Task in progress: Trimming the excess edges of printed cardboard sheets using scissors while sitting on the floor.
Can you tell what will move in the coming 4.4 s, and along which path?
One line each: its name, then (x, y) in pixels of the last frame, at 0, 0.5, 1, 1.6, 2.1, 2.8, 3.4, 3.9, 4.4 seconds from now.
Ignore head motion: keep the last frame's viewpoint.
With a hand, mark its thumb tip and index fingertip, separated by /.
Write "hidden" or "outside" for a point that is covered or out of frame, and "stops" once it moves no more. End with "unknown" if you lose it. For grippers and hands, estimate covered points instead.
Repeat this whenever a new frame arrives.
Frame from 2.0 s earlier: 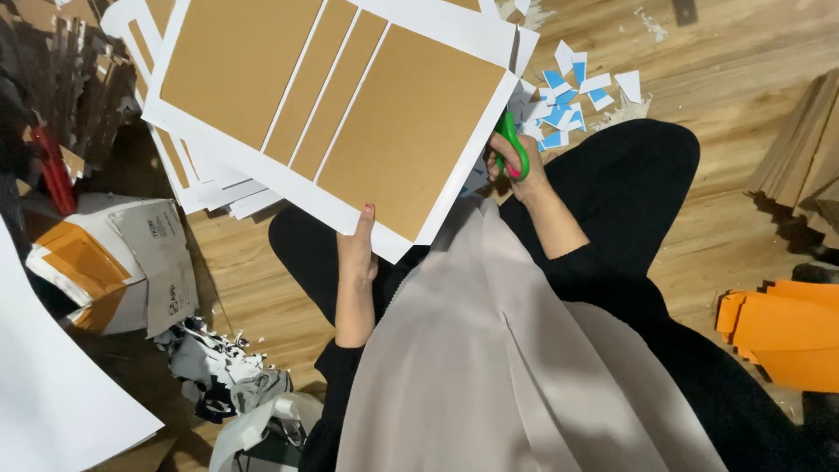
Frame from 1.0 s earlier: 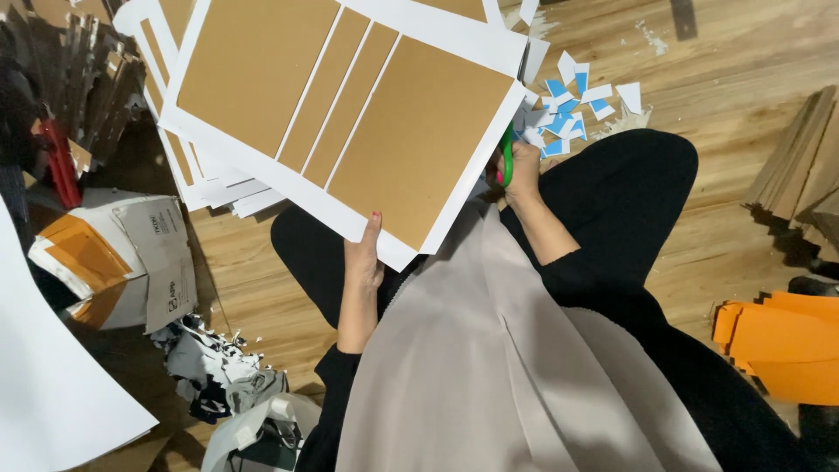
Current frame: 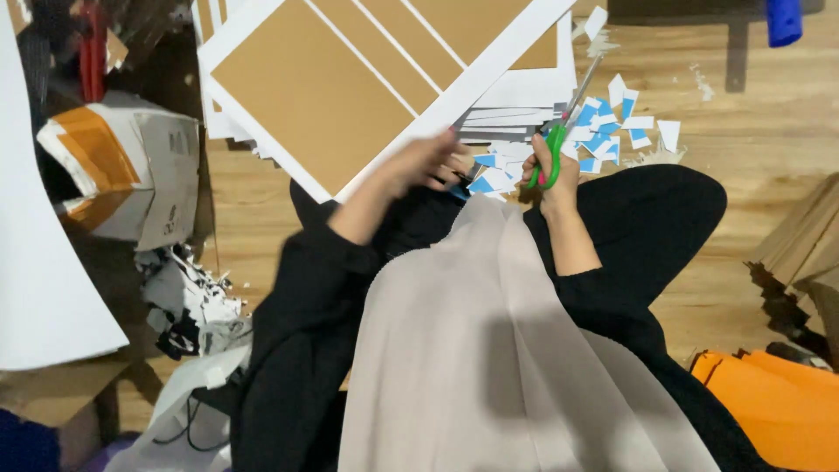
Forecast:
green-handled scissors: (561, 128) (528, 128) (564, 130) (514, 170) (514, 166) (507, 158) (511, 154) stops
white sheet with brown cardboard panels: (380, 50) (394, 90) (344, 103) (346, 91) (342, 98) (345, 108) stops
left hand: (449, 128)/(465, 154) (418, 136)/(424, 131) (392, 169)/(414, 162) (495, 96)/(486, 108) (491, 100)/(484, 110) (490, 102)/(490, 117) (438, 133)/(435, 139) (445, 136)/(451, 147) (447, 146)/(450, 151)
right hand: (536, 135)/(530, 159) (508, 138)/(509, 154) (547, 132)/(528, 140) (496, 183)/(495, 206) (497, 186)/(504, 209) (492, 174)/(500, 199) (496, 170)/(502, 196) (504, 164)/(507, 191) (504, 163)/(507, 191)

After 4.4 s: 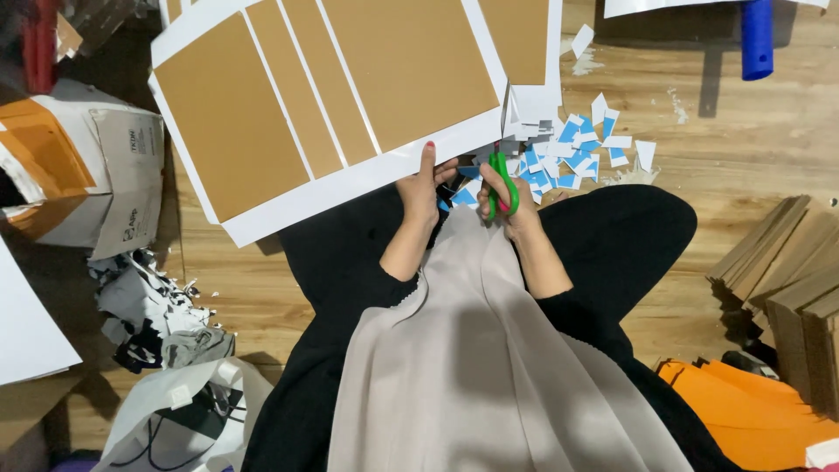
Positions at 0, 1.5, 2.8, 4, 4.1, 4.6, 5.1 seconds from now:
green-handled scissors: (498, 155) (501, 152) (504, 152) (521, 162) (521, 164) (600, 138) (518, 156)
white sheet with brown cardboard panels: (328, 94) (332, 94) (355, 98) (368, 98) (372, 99) (357, 110) (319, 39)
left hand: (428, 143)/(430, 149) (432, 146)/(433, 154) (404, 177)/(407, 180) (410, 187)/(414, 190) (410, 187)/(414, 190) (388, 205)/(390, 206) (207, 58)/(142, 21)
right hand: (485, 164)/(487, 191) (486, 160)/(489, 188) (485, 149)/(482, 166) (506, 147)/(501, 161) (505, 148)/(504, 162) (578, 131)/(554, 155) (498, 167)/(497, 186)

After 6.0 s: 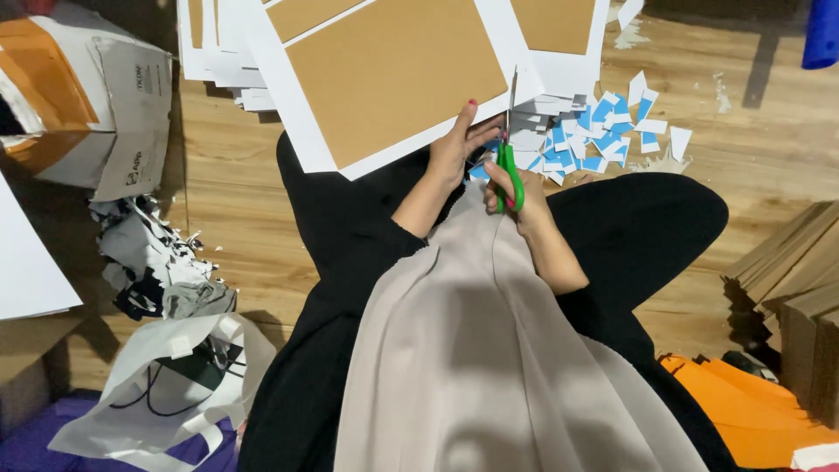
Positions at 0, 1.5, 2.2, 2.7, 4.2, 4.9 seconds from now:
green-handled scissors: (506, 144) (502, 144) (513, 139) (507, 137) (534, 143) (533, 147)
white sheet with brown cardboard panels: (361, 39) (356, 39) outside outside (360, 10) (399, 21)
left hand: (473, 98)/(478, 99) (467, 102)/(481, 112) (371, 132)/(386, 126) (279, 70)/(286, 80) (325, 127)/(293, 110) (499, 128)/(520, 130)
right hand: (485, 163)/(489, 186) (487, 159)/(492, 187) (491, 151)/(499, 179) (491, 149)/(497, 176) (544, 156)/(530, 192) (523, 164)/(515, 190)

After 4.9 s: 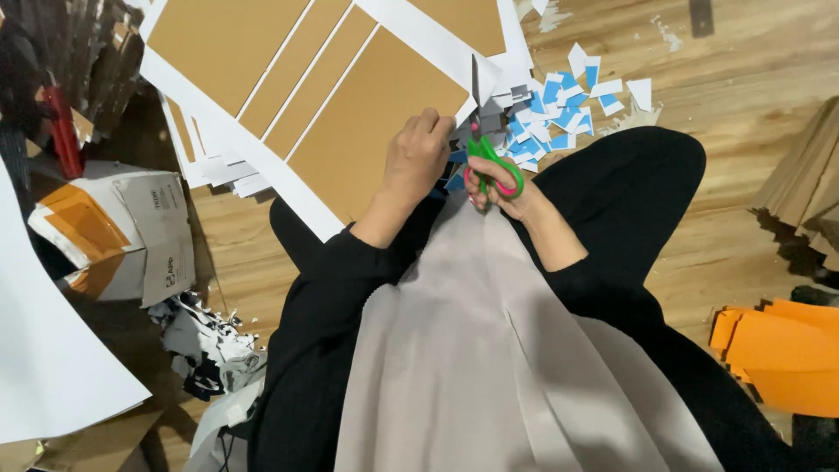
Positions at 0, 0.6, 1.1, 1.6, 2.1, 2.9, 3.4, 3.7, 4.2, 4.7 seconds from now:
green-handled scissors: (477, 136) (489, 134) (501, 134) (507, 127) (549, 119) (524, 115) (548, 108) outside outside (515, 129)
white sheet with brown cardboard panels: (308, 79) (325, 89) (337, 81) (339, 82) (336, 96) (342, 95) (302, 54) outside hidden hidden
white sheet with brown cardboard panels: (469, 21) (469, 21) (469, 21) (469, 21) (469, 21) (469, 21) (469, 21) (469, 21) (469, 21) (345, 25)
left hand: (433, 131)/(448, 127) (459, 126)/(470, 127) (485, 119)/(488, 124) (485, 125)/(492, 124) (481, 139)/(484, 144) (277, 142)/(251, 153) (248, 122)/(189, 99) unknown
right hand: (473, 155)/(477, 180) (472, 153)/(478, 174) (480, 150)/(483, 164) (489, 151)/(486, 165) (523, 120)/(519, 144) (494, 132)/(511, 146) (502, 125)/(517, 134) outside outside (493, 144)/(492, 154)

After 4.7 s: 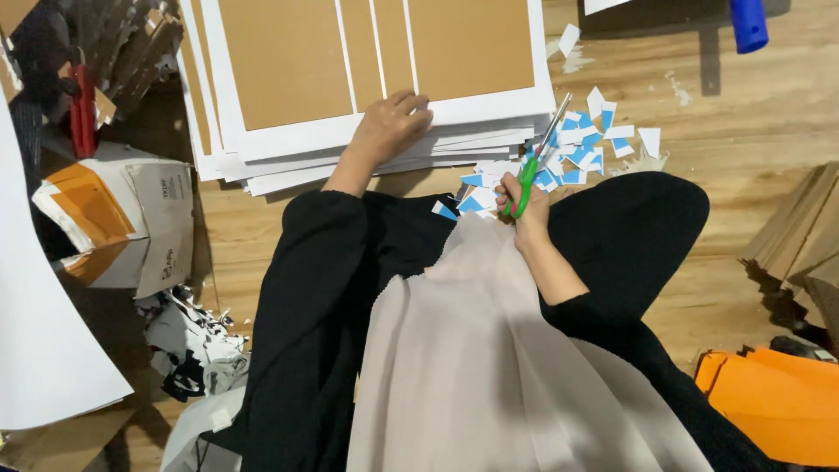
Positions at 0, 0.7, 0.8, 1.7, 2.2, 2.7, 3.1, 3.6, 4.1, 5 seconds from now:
green-handled scissors: (532, 160) (571, 115) (572, 119) (554, 143) (516, 181) (519, 176) (519, 170) (531, 162) stops
white sheet with brown cardboard panels: (383, 46) (375, 74) (377, 72) (372, 89) stops
left hand: (427, 127)/(426, 112) (479, 155)/(493, 160) (490, 142)/(499, 146) (495, 137)/(484, 139) (495, 122)/(485, 121) (496, 126)/(487, 127) (484, 127)/(485, 128) (444, 140)/(449, 149) stops
right hand: (510, 172)/(508, 181) (535, 141)/(541, 144) (535, 145)/(542, 148) (525, 162)/(527, 177) (498, 197)/(495, 216) (500, 190)/(501, 211) (500, 186)/(501, 205) (512, 175)/(509, 195) stops

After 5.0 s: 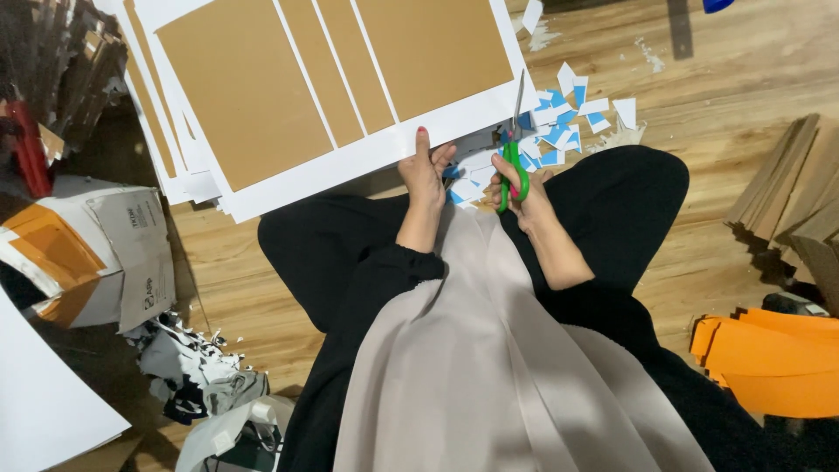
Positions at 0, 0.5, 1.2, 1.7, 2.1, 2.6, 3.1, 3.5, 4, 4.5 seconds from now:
green-handled scissors: (513, 142) (512, 141) (516, 137) (518, 133) (518, 134) (520, 133) (522, 133) (523, 134) (553, 114) (497, 102)
white sheet with brown cardboard panels: (336, 73) (336, 73) (341, 75) (344, 77) (346, 79) (348, 81) (363, 86) (376, 83) (350, 84) (347, 120)
left hand: (419, 130)/(425, 139) (419, 130)/(426, 140) (421, 135)/(428, 145) (424, 138)/(432, 147) (424, 141)/(434, 151) (426, 140)/(436, 151) (449, 143)/(462, 156) (459, 141)/(474, 157) (422, 163)/(425, 174) (288, 168)/(272, 162)
right hand: (496, 155)/(497, 179) (494, 158)/(499, 183) (499, 147)/(501, 174) (498, 143)/(501, 169) (499, 139)/(500, 166) (498, 140)/(500, 163) (503, 139)/(503, 153) (505, 139)/(504, 152) (532, 124)/(523, 131) (468, 125)/(468, 127)

